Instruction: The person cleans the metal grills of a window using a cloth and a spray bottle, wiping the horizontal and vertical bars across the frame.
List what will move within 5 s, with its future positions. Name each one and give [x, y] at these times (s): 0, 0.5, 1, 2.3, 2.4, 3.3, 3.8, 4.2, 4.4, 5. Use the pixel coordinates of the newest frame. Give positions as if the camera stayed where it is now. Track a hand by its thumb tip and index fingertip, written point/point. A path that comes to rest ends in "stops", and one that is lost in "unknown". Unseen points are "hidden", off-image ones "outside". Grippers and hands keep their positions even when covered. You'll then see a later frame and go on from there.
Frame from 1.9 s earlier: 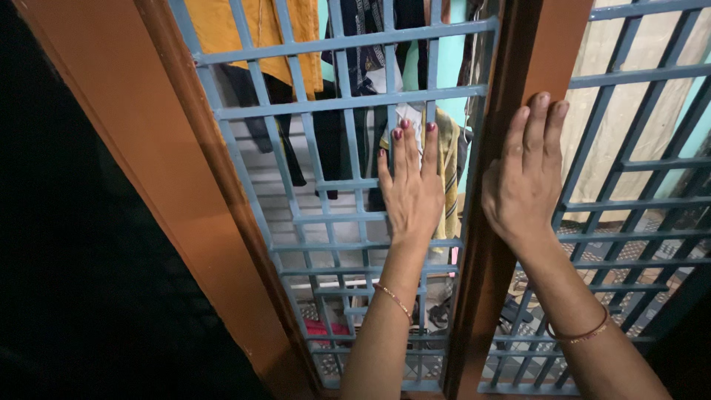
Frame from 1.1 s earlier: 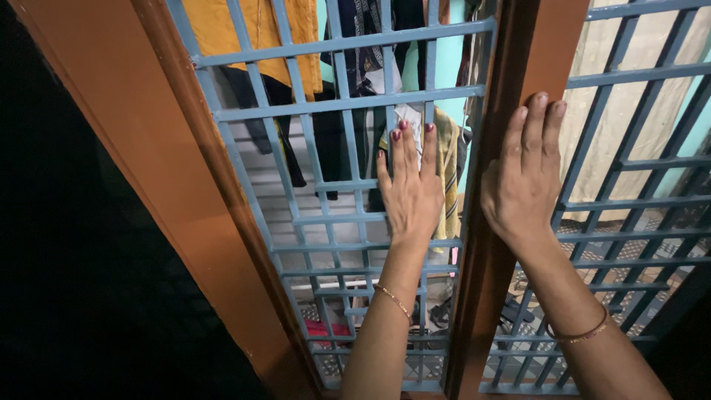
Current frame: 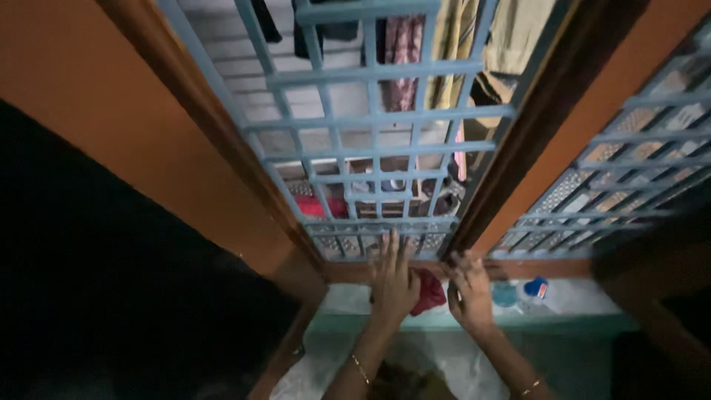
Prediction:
maroon cloth: [428, 291] [409, 270] [410, 286] [465, 346] [457, 347] [400, 330] [385, 356] outside [401, 390] [381, 371]
left hand: [412, 270]/[408, 236] [424, 312]/[399, 283] [401, 309]/[394, 284] [423, 310]/[405, 273] [413, 334]/[406, 297] [331, 297]/[345, 285] [301, 301]/[258, 266] [294, 327]/[273, 294] [284, 322]/[276, 306] [343, 267]/[372, 250]
right hand: [454, 281]/[449, 266] [432, 285]/[437, 268] [429, 308]/[426, 294] [451, 238]/[445, 239] [456, 227]/[449, 224] [414, 228]/[407, 229] [423, 231]/[415, 232] [437, 246]/[447, 250] [455, 233]/[450, 228] [385, 292]/[377, 254]

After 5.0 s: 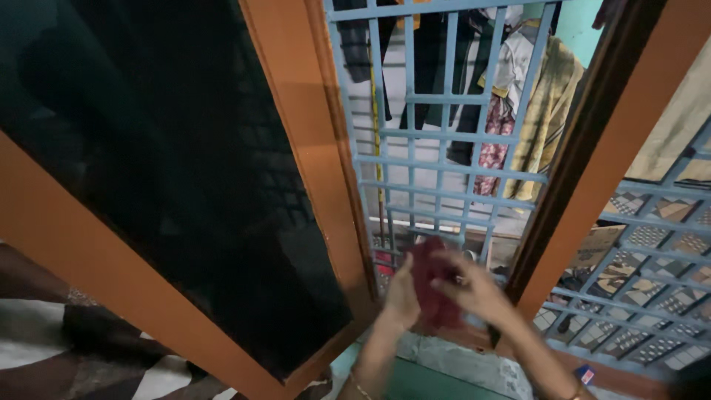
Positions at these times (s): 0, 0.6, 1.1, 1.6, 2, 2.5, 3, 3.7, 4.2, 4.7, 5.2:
maroon cloth: [433, 282] [465, 311] [505, 362] [480, 351] [494, 364] [492, 375] [447, 308] [455, 300] [450, 300] [447, 299] [453, 305]
blue spray bottle: [580, 380] [580, 380] [574, 384] [561, 385] [555, 353] [528, 343] [519, 357] [485, 375] [488, 384] [507, 385] [494, 374]
left hand: [410, 254]/[436, 250] [463, 301]/[475, 301] [490, 356]/[502, 346] [469, 349]/[481, 341] [508, 366]/[511, 349] [485, 385]/[500, 352] [416, 294]/[447, 291] [426, 285]/[454, 288] [422, 284]/[447, 283] [415, 284]/[441, 278] [423, 291]/[450, 288]
right hand: [440, 283]/[440, 251] [489, 329]/[478, 315] outside/[588, 371] [555, 366]/[552, 358] [512, 325]/[553, 316] [512, 338]/[493, 308] [487, 340]/[490, 317] [454, 351]/[468, 347] [459, 368]/[472, 350] [479, 362]/[492, 362] [464, 351]/[481, 346]

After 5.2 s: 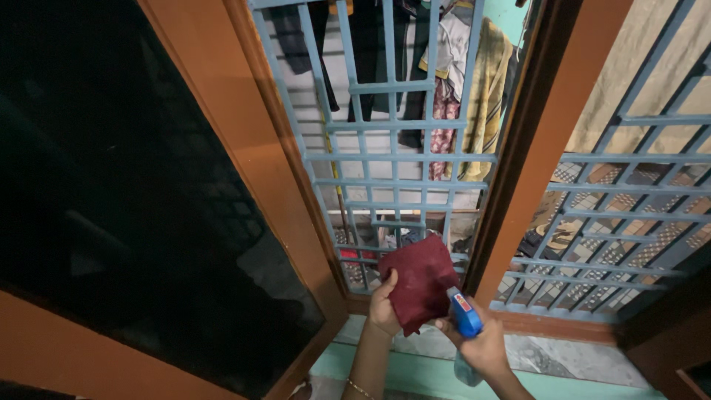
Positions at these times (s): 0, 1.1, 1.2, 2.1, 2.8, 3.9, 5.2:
maroon cloth: [421, 281] [416, 275] [419, 274] [445, 316] [452, 319] [452, 270] outside
blue spray bottle: [467, 337] [462, 355] [463, 354] [525, 317] [529, 336] hidden hidden
left hand: [391, 272]/[417, 265] [385, 266]/[411, 257] [386, 265]/[413, 257] [423, 301]/[438, 298] [429, 304]/[446, 302] [430, 222]/[422, 243] outside
right hand: [436, 322]/[451, 316] [432, 350]/[445, 331] [439, 351]/[449, 326] [509, 304]/[525, 295] [526, 349]/[536, 318] [504, 263]/[475, 253] outside

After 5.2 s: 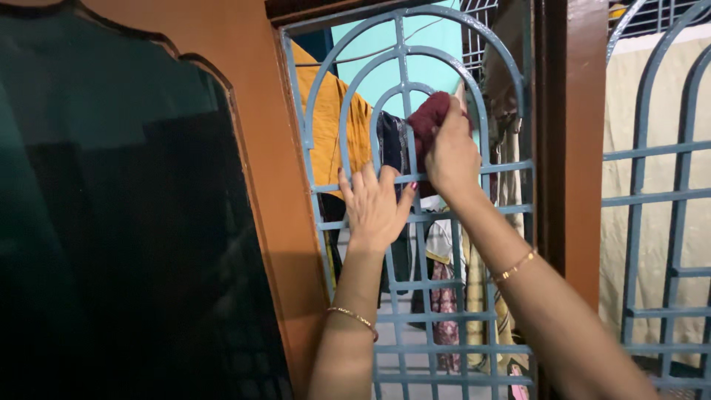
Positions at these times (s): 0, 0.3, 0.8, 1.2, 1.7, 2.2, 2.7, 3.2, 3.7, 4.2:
maroon cloth: [431, 131] [428, 121] [420, 112] [429, 129] [423, 120] [433, 132] [429, 134] [433, 134] [467, 117] [421, 70]
left hand: [413, 189]/[394, 177] [414, 188]/[393, 175] [410, 188]/[391, 175] [407, 185]/[390, 176] [408, 181]/[389, 162] [392, 151]/[369, 115] [386, 150]/[367, 121] [386, 152]/[368, 123] [386, 151]/[367, 125] [388, 147]/[367, 123]
right hand: [436, 128]/[452, 98] [428, 101]/[420, 78] [426, 103]/[427, 81] [433, 126]/[447, 105] [428, 114]/[430, 99] [432, 102]/[431, 91] [429, 100]/[426, 87] [434, 99]/[433, 77] [483, 103]/[492, 87] [419, 47]/[416, 28]

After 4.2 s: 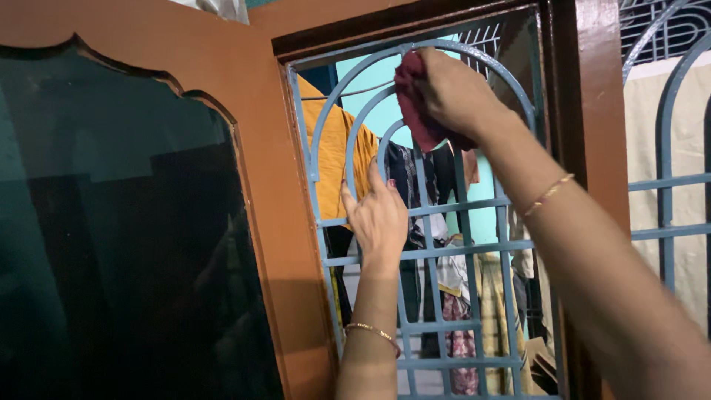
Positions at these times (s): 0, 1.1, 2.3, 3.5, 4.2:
maroon cloth: [422, 106] [483, 65] [430, 105] [456, 127] [467, 149]
right hand: [420, 84]/[416, 66] [487, 59]/[494, 23] [425, 91]/[418, 86] [450, 115]/[449, 95] [464, 123]/[470, 108]

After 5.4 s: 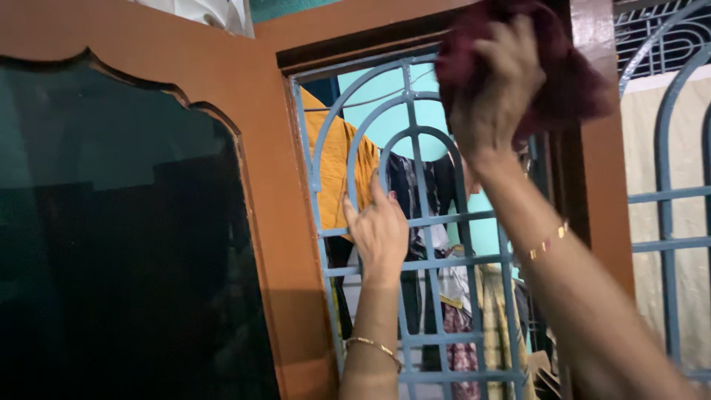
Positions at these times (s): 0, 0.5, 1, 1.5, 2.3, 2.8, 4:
maroon cloth: [522, 72] [477, 61] [476, 78] [465, 78] [476, 84] [465, 79] [494, 77]
right hand: [464, 56]/[479, 38] [464, 70]/[473, 54] [458, 62]/[475, 53] [463, 69]/[474, 62] [453, 52]/[474, 61] [466, 64]/[481, 55] [508, 99]/[507, 67]

